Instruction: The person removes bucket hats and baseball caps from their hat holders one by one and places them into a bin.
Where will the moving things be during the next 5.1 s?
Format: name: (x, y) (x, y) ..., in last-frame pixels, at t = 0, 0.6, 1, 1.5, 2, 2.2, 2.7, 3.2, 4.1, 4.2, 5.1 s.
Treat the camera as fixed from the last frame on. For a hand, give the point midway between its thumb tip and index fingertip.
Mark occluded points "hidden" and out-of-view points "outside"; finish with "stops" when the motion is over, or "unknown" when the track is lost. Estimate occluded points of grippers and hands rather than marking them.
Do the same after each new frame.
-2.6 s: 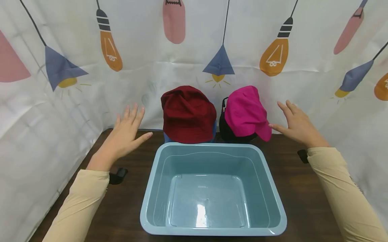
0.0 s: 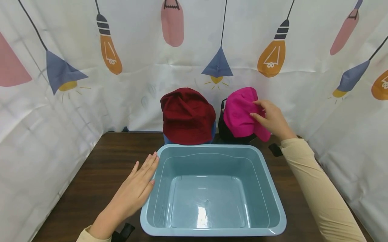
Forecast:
pink baseball cap: (245, 114) (245, 114) (246, 112) (250, 110) (255, 111) (256, 112) (263, 114) (261, 117) (248, 133) (246, 135) (233, 153)
right hand: (248, 109) (251, 109) (255, 105) (260, 100) (265, 95) (265, 95) (270, 99) (269, 100) (253, 115) (251, 116) (232, 136)

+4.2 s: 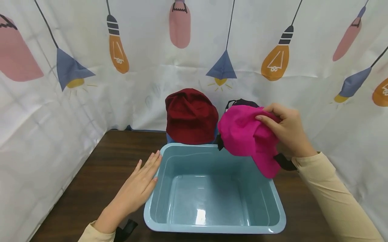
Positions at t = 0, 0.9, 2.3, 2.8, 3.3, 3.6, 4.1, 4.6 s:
pink baseball cap: (249, 136) (236, 153) (222, 174) (220, 177) (220, 180) (210, 189) (212, 199) (202, 200)
right hand: (254, 118) (236, 136) (205, 165) (198, 176) (195, 182) (195, 183) (196, 189) (190, 189)

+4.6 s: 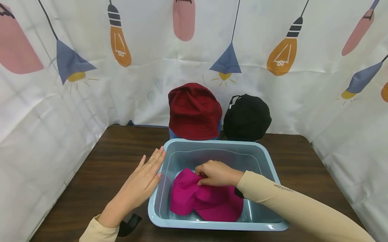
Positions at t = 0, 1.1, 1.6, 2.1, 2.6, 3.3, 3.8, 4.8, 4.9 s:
right hand: (194, 186) (187, 191) (186, 181) (193, 163) (212, 152) (233, 138) (249, 127) (262, 116) (259, 116)

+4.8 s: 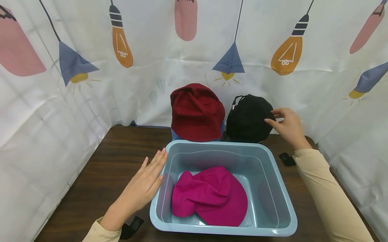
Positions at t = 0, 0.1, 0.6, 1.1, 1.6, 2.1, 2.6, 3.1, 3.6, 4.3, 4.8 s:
black baseball cap: (250, 119) (250, 119) (249, 119) (251, 119) (254, 119) (259, 119) (262, 120) (265, 121) (266, 121) (276, 113) (281, 111)
right hand: (266, 117) (263, 117) (261, 117) (263, 115) (267, 107) (274, 101) (275, 95) (280, 92) (281, 92) (293, 79) (299, 74)

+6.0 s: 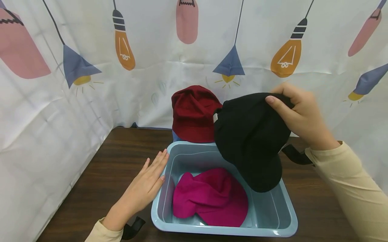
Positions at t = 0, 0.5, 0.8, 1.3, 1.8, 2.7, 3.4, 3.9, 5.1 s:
black baseball cap: (252, 138) (237, 151) (230, 168) (225, 188) (218, 193) (216, 196) (214, 197) (212, 198) (211, 201)
right hand: (264, 100) (243, 115) (234, 130) (218, 161) (209, 175) (202, 183) (192, 181) (187, 181) (186, 186)

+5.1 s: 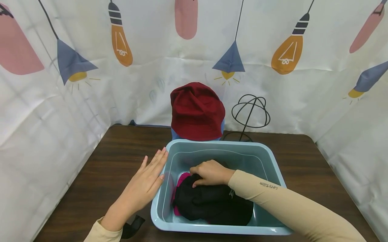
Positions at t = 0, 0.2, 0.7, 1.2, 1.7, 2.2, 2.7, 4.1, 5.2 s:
right hand: (186, 184) (186, 185) (186, 187) (183, 182) (181, 174) (186, 157) (196, 139) (195, 104) (195, 106)

